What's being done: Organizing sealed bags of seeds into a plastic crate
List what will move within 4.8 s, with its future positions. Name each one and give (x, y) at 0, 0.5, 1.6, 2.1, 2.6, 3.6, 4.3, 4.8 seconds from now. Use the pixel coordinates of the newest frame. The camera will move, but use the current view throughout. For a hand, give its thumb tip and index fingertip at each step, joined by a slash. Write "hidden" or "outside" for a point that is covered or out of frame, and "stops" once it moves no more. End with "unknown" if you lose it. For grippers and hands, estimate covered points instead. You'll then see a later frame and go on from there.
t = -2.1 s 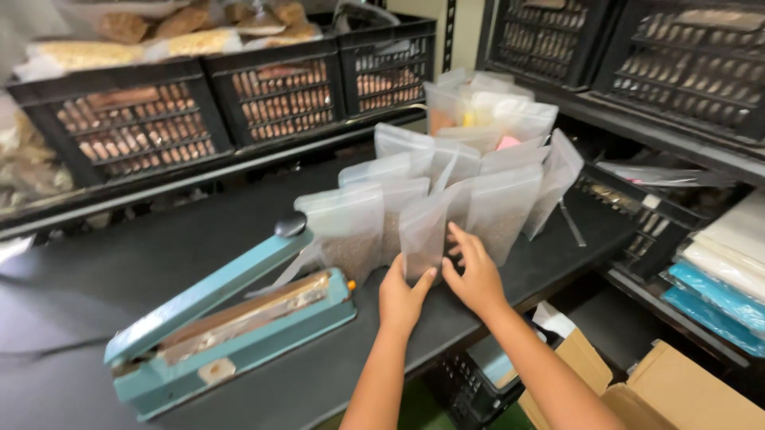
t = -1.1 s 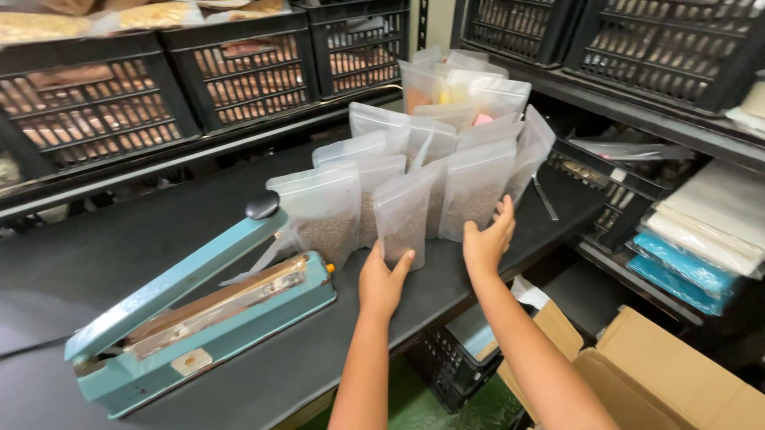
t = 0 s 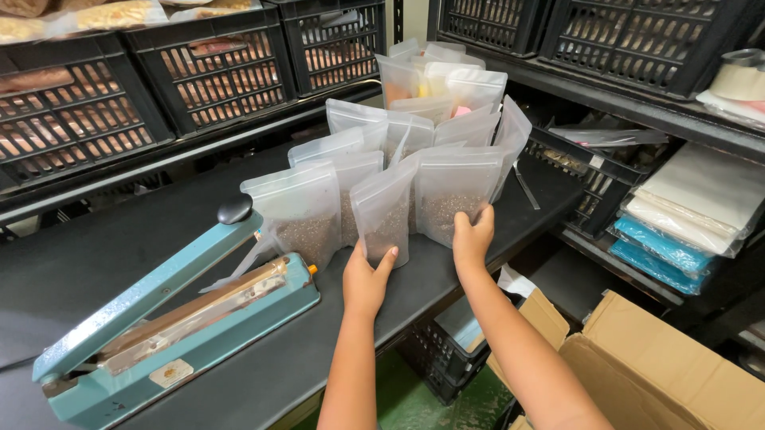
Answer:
translucent bag of seeds: (382, 215) (390, 221) outside outside outside outside outside outside
translucent bag of seeds: (457, 195) (448, 213) outside hidden outside outside outside outside
left hand: (398, 249)/(371, 233) (410, 259)/(377, 233) outside outside outside outside outside outside
right hand: (457, 218)/(467, 210) (458, 228)/(458, 204) (221, 369)/(200, 360) outside outside outside outside outside

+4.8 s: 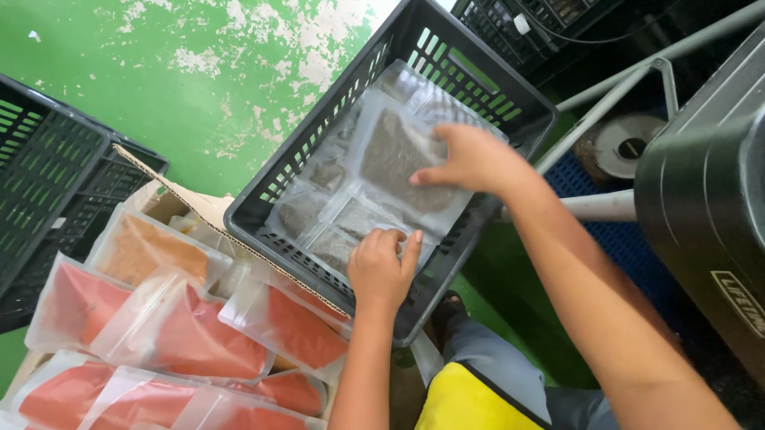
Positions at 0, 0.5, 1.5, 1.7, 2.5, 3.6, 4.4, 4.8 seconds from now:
translucent bag of seeds: (406, 161) (433, 110) (439, 111) (439, 97) (431, 106) (431, 106) hidden hidden
left hand: (421, 237)/(403, 244) (412, 237)/(408, 240) (410, 231)/(407, 237) (412, 233)/(409, 237) (417, 232)/(413, 234) (461, 314)/(452, 306) outside outside
right hand: (413, 184)/(432, 148) (380, 100)/(386, 101) (441, 72)/(430, 69) (413, 85)/(419, 61) (395, 111)/(382, 74) (451, 270)/(448, 231) unknown

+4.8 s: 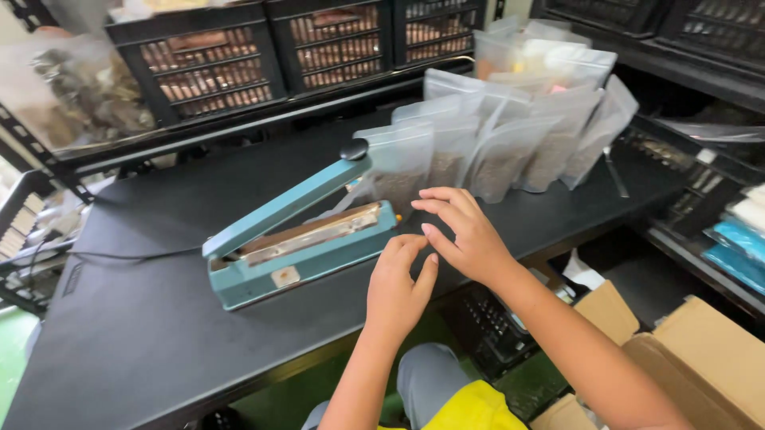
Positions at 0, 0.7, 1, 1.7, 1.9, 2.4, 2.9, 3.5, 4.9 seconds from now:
translucent bag of seeds: (504, 159) (504, 159) (504, 159) (495, 174) (501, 178) (524, 174) (522, 173) (469, 188) outside
translucent bag of seeds: (482, 134) (482, 134) (482, 134) (482, 134) (489, 131) (485, 157) (484, 169) (412, 223) outside
left hand: (433, 258)/(431, 243) (471, 188)/(454, 163) (476, 183)/(462, 161) (469, 178)/(463, 165) (482, 185)/(474, 168) (488, 196)/(469, 173) (491, 203)/(473, 174) (455, 256)/(414, 229) outside
right hand: (424, 226)/(415, 206) (524, 161)/(546, 139) (505, 185)/(533, 150) (507, 187)/(502, 174) (489, 208)/(492, 176) (509, 191)/(521, 176) (511, 191)/(518, 178) (474, 212)/(473, 201) outside

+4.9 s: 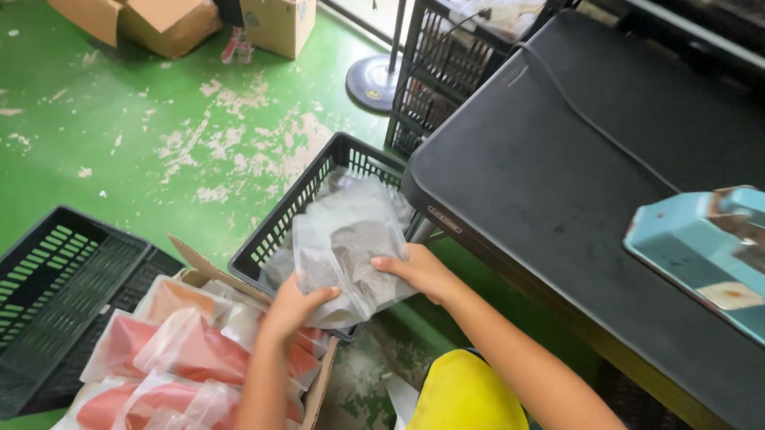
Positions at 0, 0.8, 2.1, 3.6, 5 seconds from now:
translucent bag of seeds: (365, 245) (388, 176) (387, 181) (329, 230) (322, 232)
translucent bag of seeds: (317, 272) (339, 202) (346, 213) (340, 210) (340, 210)
left hand: (345, 286)/(323, 267) (322, 197)/(322, 199) (345, 215)/(321, 190) (321, 218)/(306, 207) (334, 245)/(311, 218)
right hand: (366, 262)/(376, 259) (383, 202)/(403, 195) (384, 204)/(401, 195) (333, 223)/(332, 215) (319, 243)/(321, 210)

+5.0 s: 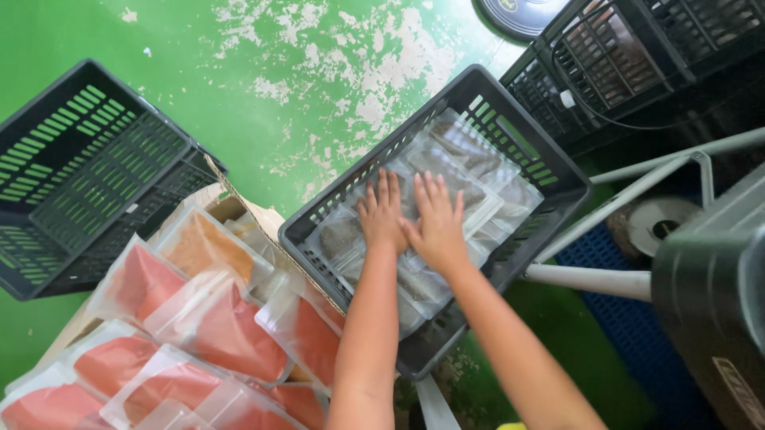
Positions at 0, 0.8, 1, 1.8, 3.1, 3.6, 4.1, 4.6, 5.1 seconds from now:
left hand: (411, 218)/(391, 174) (443, 303)/(430, 267) outside/(615, 423) unknown
right hand: (398, 222)/(416, 177) (456, 354)/(480, 290) outside unknown

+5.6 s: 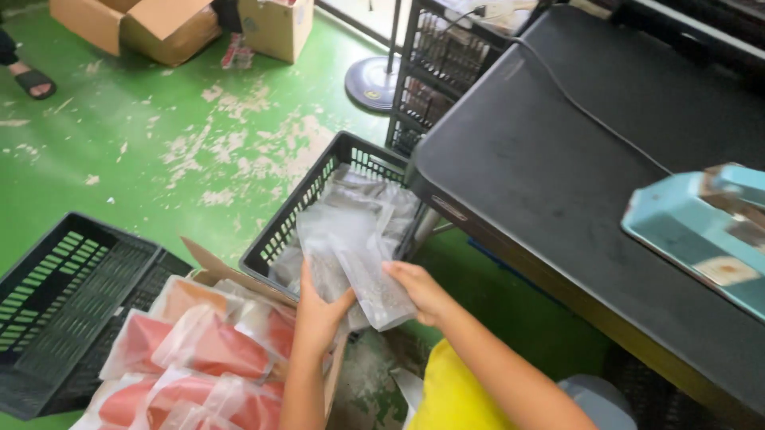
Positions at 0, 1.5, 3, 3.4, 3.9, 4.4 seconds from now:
translucent bag of seeds: (373, 272) (377, 246) (309, 268) stops
translucent bag of seeds: (325, 253) (308, 251) (309, 240) (309, 240) hidden hidden
left hand: (361, 286)/(316, 247) (337, 240)/(309, 227) (254, 255)/(251, 236) (258, 255)/(254, 236) (341, 242)/(333, 222) (550, 266)/(559, 261)
right hand: (385, 266)/(377, 270) (381, 262)/(390, 246) (303, 287)/(291, 250) (308, 286)/(306, 247) (412, 291)/(416, 237) (572, 357)/(576, 294)

